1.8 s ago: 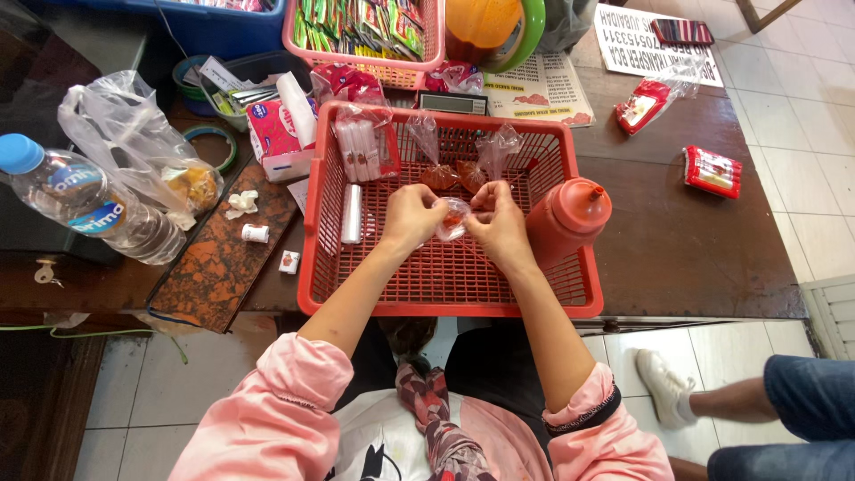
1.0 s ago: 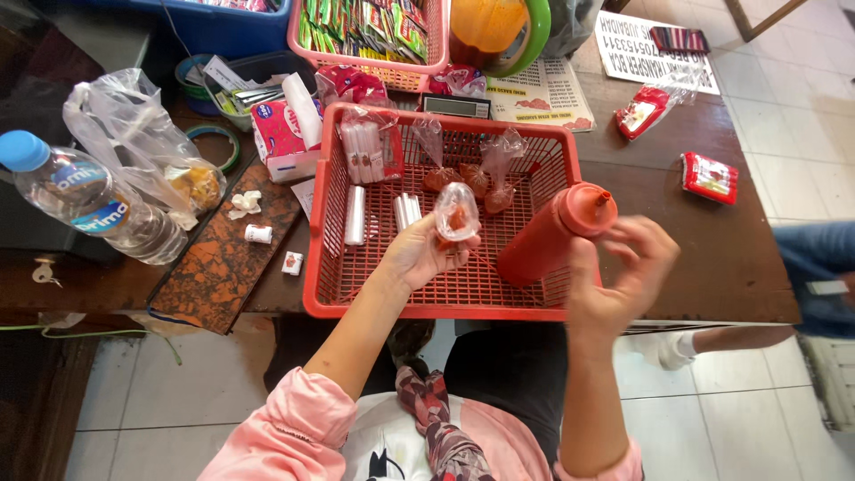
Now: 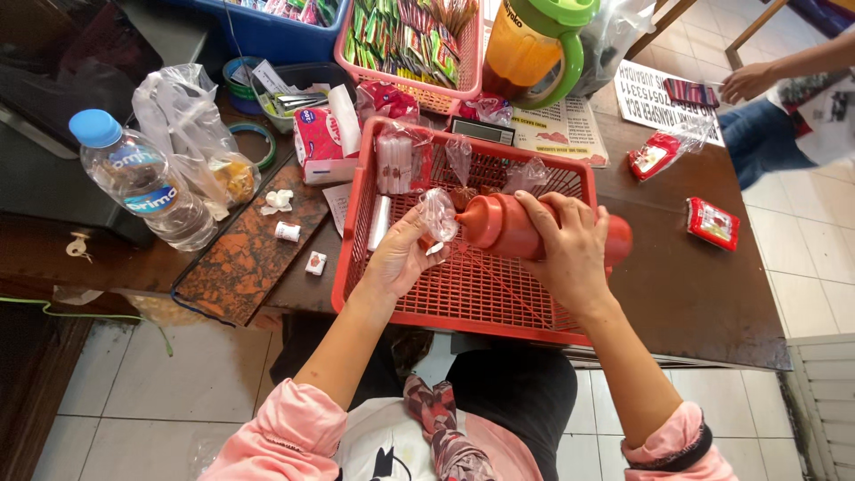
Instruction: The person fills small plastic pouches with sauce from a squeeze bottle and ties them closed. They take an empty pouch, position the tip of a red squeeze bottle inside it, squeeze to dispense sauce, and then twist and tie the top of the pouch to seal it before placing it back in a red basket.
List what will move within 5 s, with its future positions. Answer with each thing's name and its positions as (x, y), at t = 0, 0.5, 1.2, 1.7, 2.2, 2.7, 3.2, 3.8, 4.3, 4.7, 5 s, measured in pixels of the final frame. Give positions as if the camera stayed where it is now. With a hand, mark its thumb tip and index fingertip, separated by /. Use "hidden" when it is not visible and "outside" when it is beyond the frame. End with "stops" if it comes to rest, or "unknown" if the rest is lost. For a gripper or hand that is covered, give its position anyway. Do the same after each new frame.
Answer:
red squeeze bottle: (545, 230) (563, 229) (555, 255) (574, 255) (597, 247) stops
small clear sauce pouch: (436, 220) (443, 232) (464, 237) (477, 241) (485, 259) (483, 261) (479, 253) (491, 247) (502, 241) (493, 270) (518, 266)
left hand: (432, 217)/(438, 201) (445, 225)/(445, 215) (464, 231)/(464, 222) (475, 230)/(483, 231) (482, 240)/(491, 251) (474, 257)/(475, 244) (477, 247)/(473, 239) (484, 225)/(485, 218) (506, 234)/(503, 194) (531, 283)/(505, 307) (536, 257)/(486, 295)
right hand: (525, 266)/(521, 194) (544, 257)/(518, 198) (542, 281)/(540, 217) (541, 264)/(613, 237) (520, 251)/(508, 236) (499, 246)/(501, 245) (491, 257)/(498, 234) (511, 242)/(518, 243) (493, 252)/(499, 226) (500, 218)/(507, 232) (577, 171)/(573, 225)

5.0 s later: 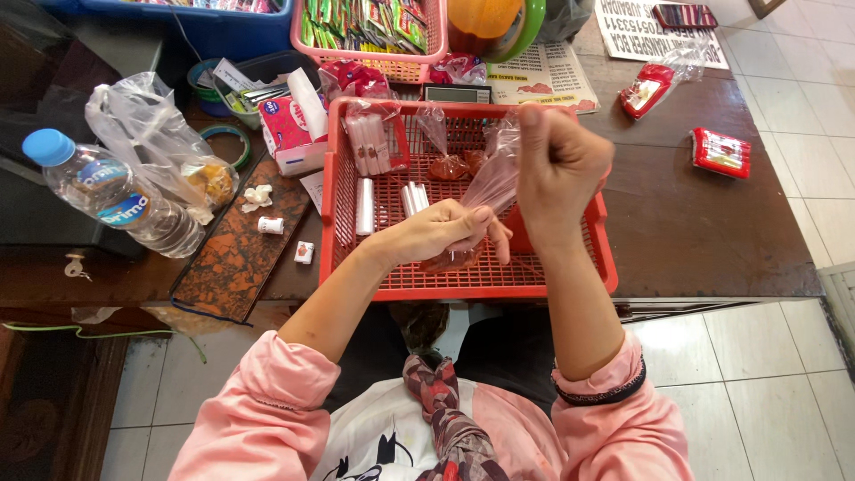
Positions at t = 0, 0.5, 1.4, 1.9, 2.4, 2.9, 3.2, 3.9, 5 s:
small clear sauce pouch: (474, 220) (444, 253) (447, 236) (437, 194) (427, 217) (424, 235) (451, 241) (455, 241) (425, 161)
left hand: (490, 207)/(449, 256) (460, 224)/(434, 251) (446, 251)/(437, 250) (430, 189)/(443, 180) (439, 193)/(444, 196) (428, 219)/(432, 205) (455, 223)/(459, 215) (459, 233)/(459, 242) (371, 149)/(368, 136)
right hand: (518, 108)/(527, 168) (421, 257)/(433, 201) (449, 223)/(469, 256) (432, 204)/(432, 197) (439, 198)/(441, 185) (435, 220)/(446, 241) (468, 204)/(467, 235) (486, 169)/(491, 208) (415, 177)/(430, 161)

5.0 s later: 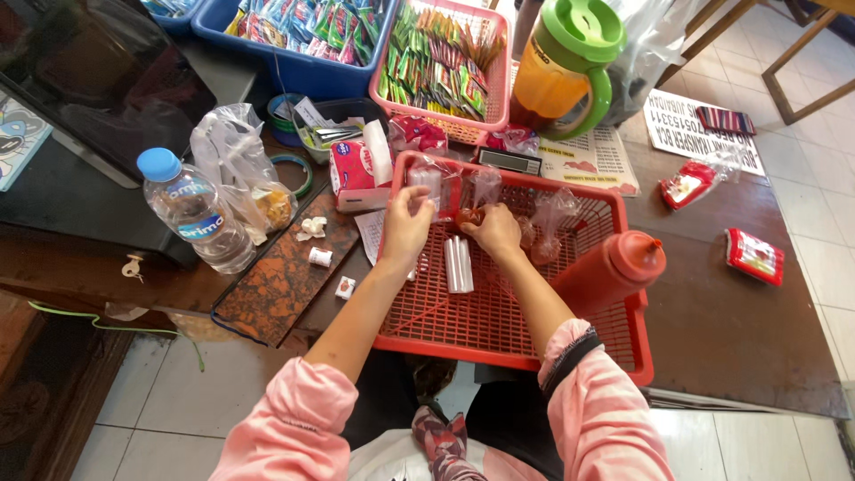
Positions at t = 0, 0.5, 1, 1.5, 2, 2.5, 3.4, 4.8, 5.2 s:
small clear sauce pouch: (470, 216) (474, 220) (478, 225) (484, 230) stops
small clear sauce pouch: hidden hidden hidden hidden hidden hidden (508, 310) (492, 274) (475, 260)
red and clear pack of pouches: (433, 184) (422, 187) (446, 213) (557, 323) (620, 343) stops
folded stack of empty pouches: (458, 265) (458, 265) (458, 265) (458, 265) (458, 265) (455, 270) (495, 336) (508, 330) (508, 330)
left hand: (433, 203)/(431, 190) (436, 236)/(415, 216) (439, 263)/(428, 229) (537, 318)/(540, 295) (487, 276)/(491, 267) (439, 252)/(436, 246) (513, 340)/(528, 285) (432, 251)/(432, 263) (416, 253)/(412, 256)
right hand: (460, 231)/(477, 218) (434, 188)/(437, 164) (458, 206)/(456, 197) (541, 319)/(554, 316) (501, 259)/(501, 255) (448, 276)/(455, 259) (502, 318)/(515, 321) (575, 266)/(564, 278) (549, 239)/(542, 250)

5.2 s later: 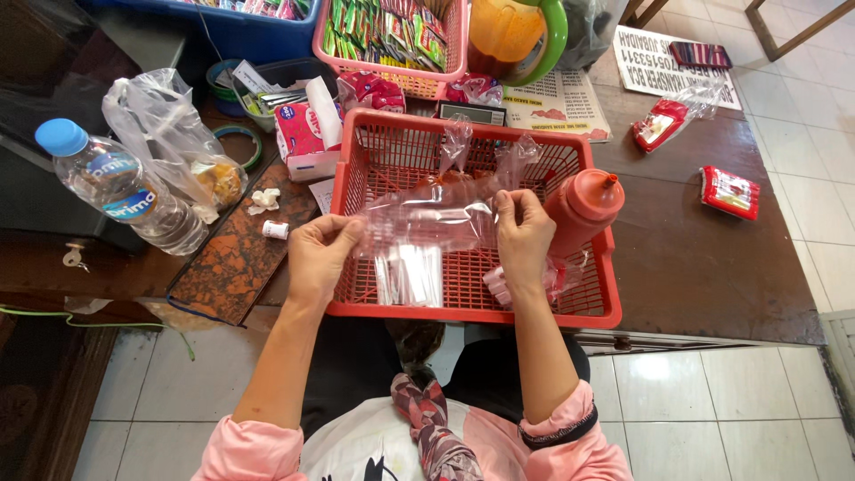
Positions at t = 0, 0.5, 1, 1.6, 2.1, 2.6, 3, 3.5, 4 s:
small clear sauce pouch: (427, 222) (435, 227) (436, 224) (441, 244) (422, 233) (462, 245) (445, 251) (460, 273) (441, 253)
left hand: (365, 219)/(362, 223) (422, 233)/(417, 241) (426, 233)/(425, 223) (432, 261)/(422, 275) (407, 252)/(408, 251) (474, 303)/(468, 272) (416, 240)/(419, 216) (444, 257)/(442, 239) (411, 231)/(400, 224)
right hand: (501, 192)/(496, 205) (416, 256)/(426, 234) (436, 259)/(441, 231) (447, 257)/(455, 241) (451, 256)/(455, 240) (475, 248)/(500, 242) (458, 265)/(470, 242) (453, 282)/(485, 245) (463, 267)/(485, 259)

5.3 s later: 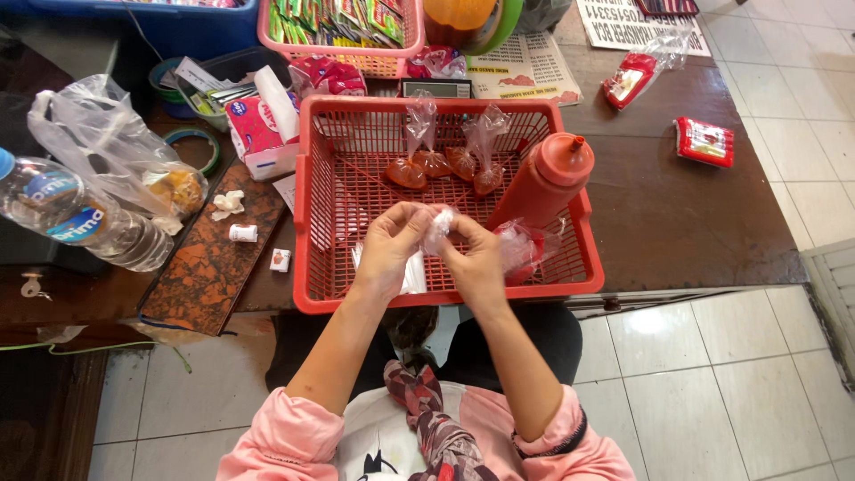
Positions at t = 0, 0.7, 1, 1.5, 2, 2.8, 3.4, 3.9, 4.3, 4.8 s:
red squeeze bottle: (544, 184) (535, 185) (517, 178) (447, 183) (442, 179) (439, 185) (443, 195) (532, 179) stops
small clear sauce pouch: (437, 230) (439, 233) (427, 224) (368, 219) (376, 226) (381, 229) (385, 227) (431, 227) (429, 221) (440, 224)
left hand: (434, 209)/(437, 207) (426, 216)/(426, 213) (409, 209)/(409, 205) (347, 205)/(346, 201) (356, 210)/(356, 209) (361, 212)/(359, 211) (367, 207)/(367, 207) (411, 211)/(420, 212) (415, 215)/(417, 207) (446, 220)/(432, 210)
right hand: (430, 237)/(426, 231) (498, 220)/(576, 190) (488, 203)/(555, 156) (466, 215)/(430, 159) (453, 192)/(421, 170) (459, 195)/(426, 173) (472, 214)/(445, 169) (524, 199)/(601, 161) (475, 236)/(466, 217) (458, 223)/(450, 212)

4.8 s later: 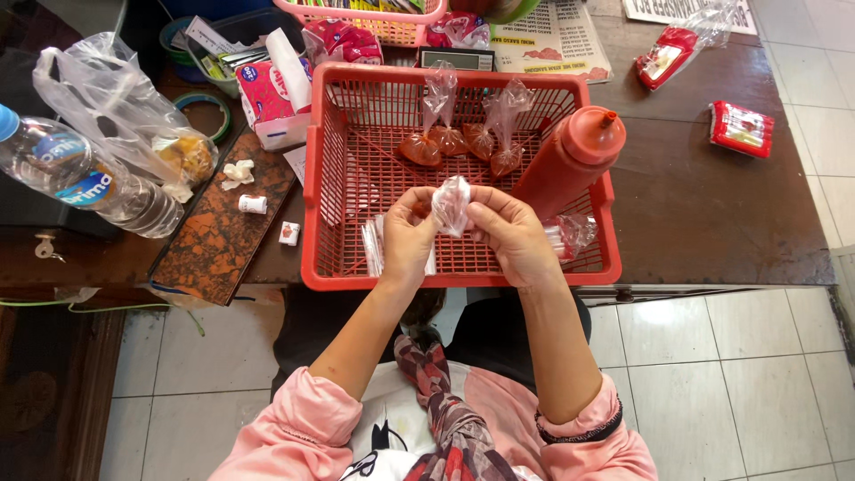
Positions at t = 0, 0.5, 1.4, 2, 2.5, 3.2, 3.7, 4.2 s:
small clear sauce pouch: (452, 207) (450, 212) (441, 208) (438, 213) (457, 212) (411, 248) (403, 201) (429, 200)
left hand: (458, 203)/(444, 192) (450, 199)/(447, 191) (428, 185)/(433, 182) (472, 238)/(477, 161) (473, 205)/(430, 243) (412, 230)/(410, 244) (416, 153)/(409, 151) (434, 198)/(437, 185)
right hand: (470, 207)/(462, 194) (454, 214)/(456, 205) (460, 210)/(443, 190) (426, 186)/(426, 182) (492, 88)/(500, 146) (401, 245)/(407, 203) (411, 203)/(403, 221) (433, 171)/(434, 205)

